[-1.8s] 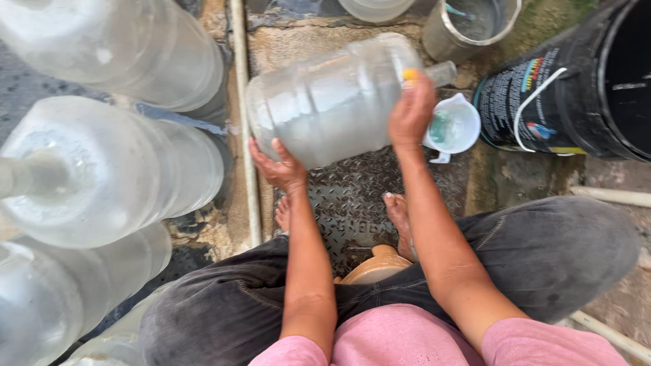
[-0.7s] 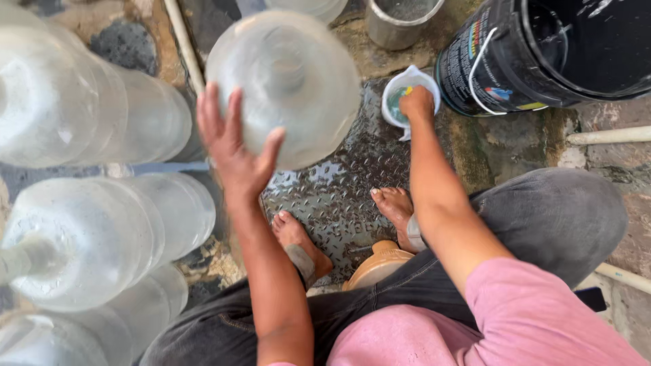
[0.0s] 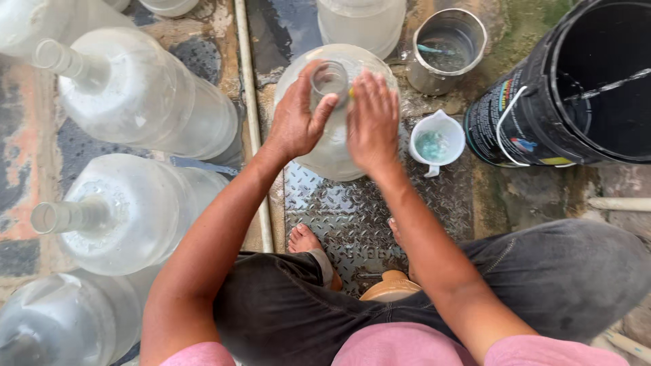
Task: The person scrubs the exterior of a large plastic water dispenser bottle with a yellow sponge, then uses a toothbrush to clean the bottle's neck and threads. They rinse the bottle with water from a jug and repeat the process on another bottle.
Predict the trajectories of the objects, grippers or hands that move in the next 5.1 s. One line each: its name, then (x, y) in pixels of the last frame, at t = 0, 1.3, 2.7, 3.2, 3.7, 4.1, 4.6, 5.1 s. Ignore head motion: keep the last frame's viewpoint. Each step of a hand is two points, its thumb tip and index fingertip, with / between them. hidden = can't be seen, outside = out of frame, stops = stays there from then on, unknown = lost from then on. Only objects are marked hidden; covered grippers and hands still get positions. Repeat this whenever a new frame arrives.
large clear plastic water bottle: (335, 112) (290, 142) (290, 150) (325, 117) (298, 129) (307, 137) (308, 145) (310, 130)
yellow sponge: (352, 93) (386, 127) (345, 115) (342, 111) (339, 107) (299, 114) (287, 132) (328, 64)
left hand: (338, 97)/(323, 60) (217, 143)/(192, 133) (186, 135)/(165, 130) (350, 87)/(319, 63) (253, 120)/(223, 104) (236, 142)/(211, 123) (228, 145)/(208, 124) (278, 103)/(254, 89)
right hand: (351, 110)/(358, 82) (367, 123)/(376, 109) (340, 121)/(337, 114) (314, 162)/(338, 122) (352, 128)/(350, 95) (316, 146)/(315, 108) (306, 168)/(301, 128) (325, 87)/(328, 63)

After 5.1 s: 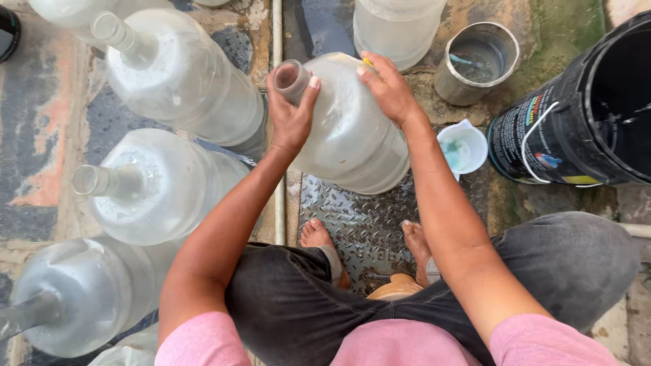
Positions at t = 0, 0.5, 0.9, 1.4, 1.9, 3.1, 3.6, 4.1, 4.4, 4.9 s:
large clear plastic water bottle: (344, 122) (376, 109) (362, 97) (358, 99) (353, 106) (333, 137) (334, 146) (332, 144) (356, 125) (358, 110)
yellow sponge: (367, 63) (431, 128) (419, 111) (403, 88) (386, 65) (362, 105) (352, 103) (356, 101) (379, 74) (431, 119)
left hand: (318, 92)/(296, 77) (399, 93)/(371, 54) (372, 91)/(343, 54) (373, 90)/(347, 57) (377, 97)/(350, 61) (267, 140)/(242, 126) (254, 148)/(229, 132) (238, 138)/(231, 134) (332, 104)/(308, 84) (368, 89)/(339, 69)
right hand: (362, 84)/(366, 63) (440, 132)/(437, 127) (447, 146)/(451, 144) (358, 128)/(376, 95) (382, 82)/(396, 48) (364, 125)/(365, 104) (356, 115)/(356, 96) (358, 119)/(359, 101) (388, 87)/(381, 76) (437, 130)/(438, 124)

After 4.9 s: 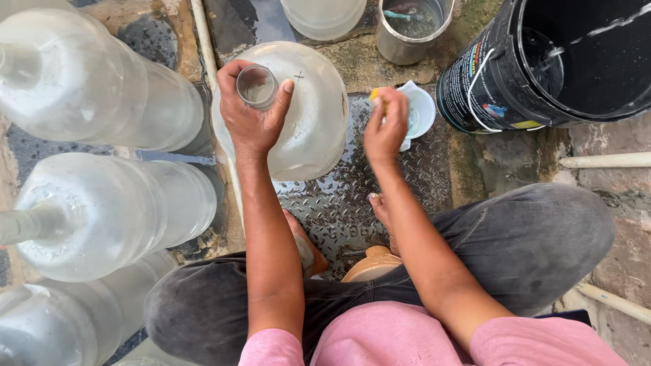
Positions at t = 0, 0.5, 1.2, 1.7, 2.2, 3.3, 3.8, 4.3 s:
large clear plastic water bottle: (283, 110) (276, 103) (277, 112) (279, 120) (263, 128) (275, 160) (278, 151) (278, 114)
yellow sponge: (374, 96) (349, 118) (307, 155) (329, 126) (315, 91) (332, 98) (338, 100) (309, 141)
left hand: (289, 84)/(249, 68) (297, 93)/(253, 70) (298, 84)/(256, 64) (313, 83)/(272, 68) (196, 128)/(164, 129) (171, 179)/(149, 173) (160, 160)/(157, 153) (286, 76)/(247, 53)
right hand: (382, 107)/(382, 100) (395, 118)/(400, 113) (299, 191)/(295, 164) (319, 163)/(323, 127) (333, 117)/(333, 89) (333, 103)/(324, 96) (348, 97)/(338, 96) (310, 167)/(297, 149)

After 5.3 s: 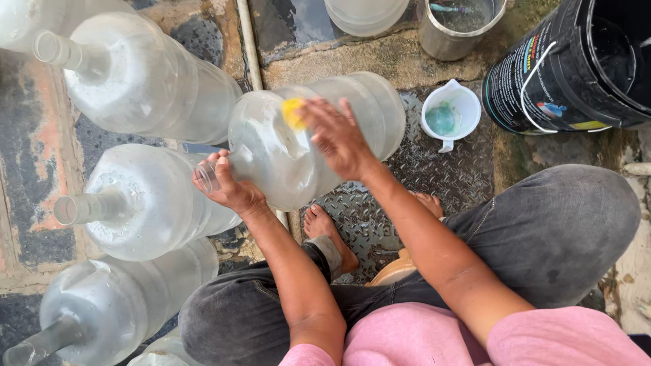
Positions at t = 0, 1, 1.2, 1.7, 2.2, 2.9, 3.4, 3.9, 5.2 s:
large clear plastic water bottle: (310, 140) (317, 140) (326, 104) (314, 106) (311, 102) (289, 144) (301, 145) (308, 155) (319, 102)
yellow sponge: (294, 113) (377, 99) (449, 105) (424, 92) (321, 159) (378, 107) (372, 92) (373, 110) (461, 106)
left hand: (222, 163)/(204, 164) (245, 132)/(223, 127) (318, 84)/(285, 70) (315, 83)/(288, 65) (327, 79)/(298, 63) (225, 150)/(200, 150) (231, 155)/(204, 147) (216, 156)/(199, 158) (324, 78)/(290, 63)
right hand: (322, 146)/(312, 117) (394, 111)/(390, 102) (448, 111)/(450, 105) (426, 97)/(428, 93) (324, 184)/(326, 163) (367, 103)/(371, 88) (363, 91)/(363, 80) (365, 110)/(372, 92) (468, 103)/(469, 100)

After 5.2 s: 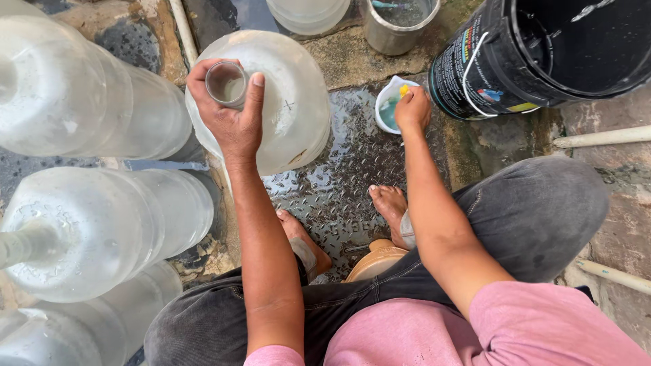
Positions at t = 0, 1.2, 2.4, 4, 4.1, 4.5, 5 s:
large clear plastic water bottle: (260, 102) (266, 94) (257, 147) (259, 111) (259, 112) (272, 91) (266, 76)
yellow sponge: (404, 90) (297, 107) (297, 101) hidden hidden (585, 18) (577, 18)
white plastic measuring jug: (400, 107) (400, 107) (400, 107) hidden outside (571, 27) (551, 20)
left hand: (263, 76)/(221, 62) (289, 68)/(256, 45) (155, 173)/(128, 172) (325, 42)/(309, 13) (310, 46)/(295, 20) (287, 50)/(268, 29) (263, 60)/(232, 45)
right hand: (410, 87)/(410, 84) (299, 123)/(299, 84) (316, 111)/(310, 99) unknown

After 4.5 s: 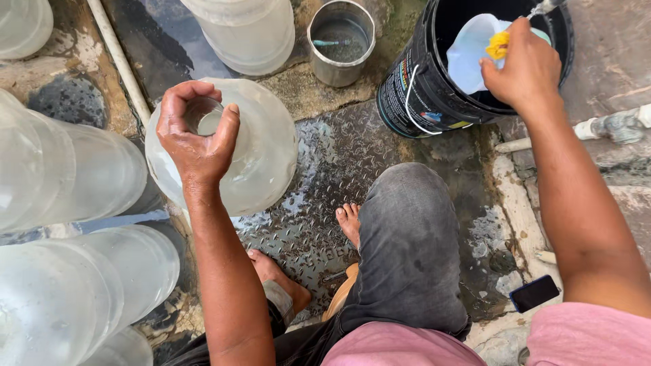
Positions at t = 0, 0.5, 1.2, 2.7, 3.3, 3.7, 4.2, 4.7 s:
large clear plastic water bottle: (222, 145) (215, 131) (222, 154) (196, 165) (188, 145) (176, 126) (190, 161) (189, 161)
yellow sponge: (498, 45) (492, 44) (484, 43) (344, 121) (315, 57) (293, 79) (293, 79) hidden
white plastic measuring jug: (488, 53) (472, 48) (450, 42) (354, 124) stops
teal toothbrush: (329, 43) (329, 43) (329, 43) hidden hidden (328, 44) (231, 36) (169, 125)
left hand: (232, 105)/(210, 89) (210, 116)/(175, 107) (195, 119)/(168, 110) (178, 150)/(149, 140) (176, 148)/(146, 141) (171, 147)/(138, 138) (210, 132)/(176, 100) (211, 149)/(174, 100)
right hand: (485, 64)/(512, 43) (417, 79)/(428, 69) (469, 54)/(478, 46) (351, 127)/(350, 120) (321, 65)/(310, 54) (326, 49)/(326, 42) (293, 2)/(287, 12) (140, 158)/(138, 146)

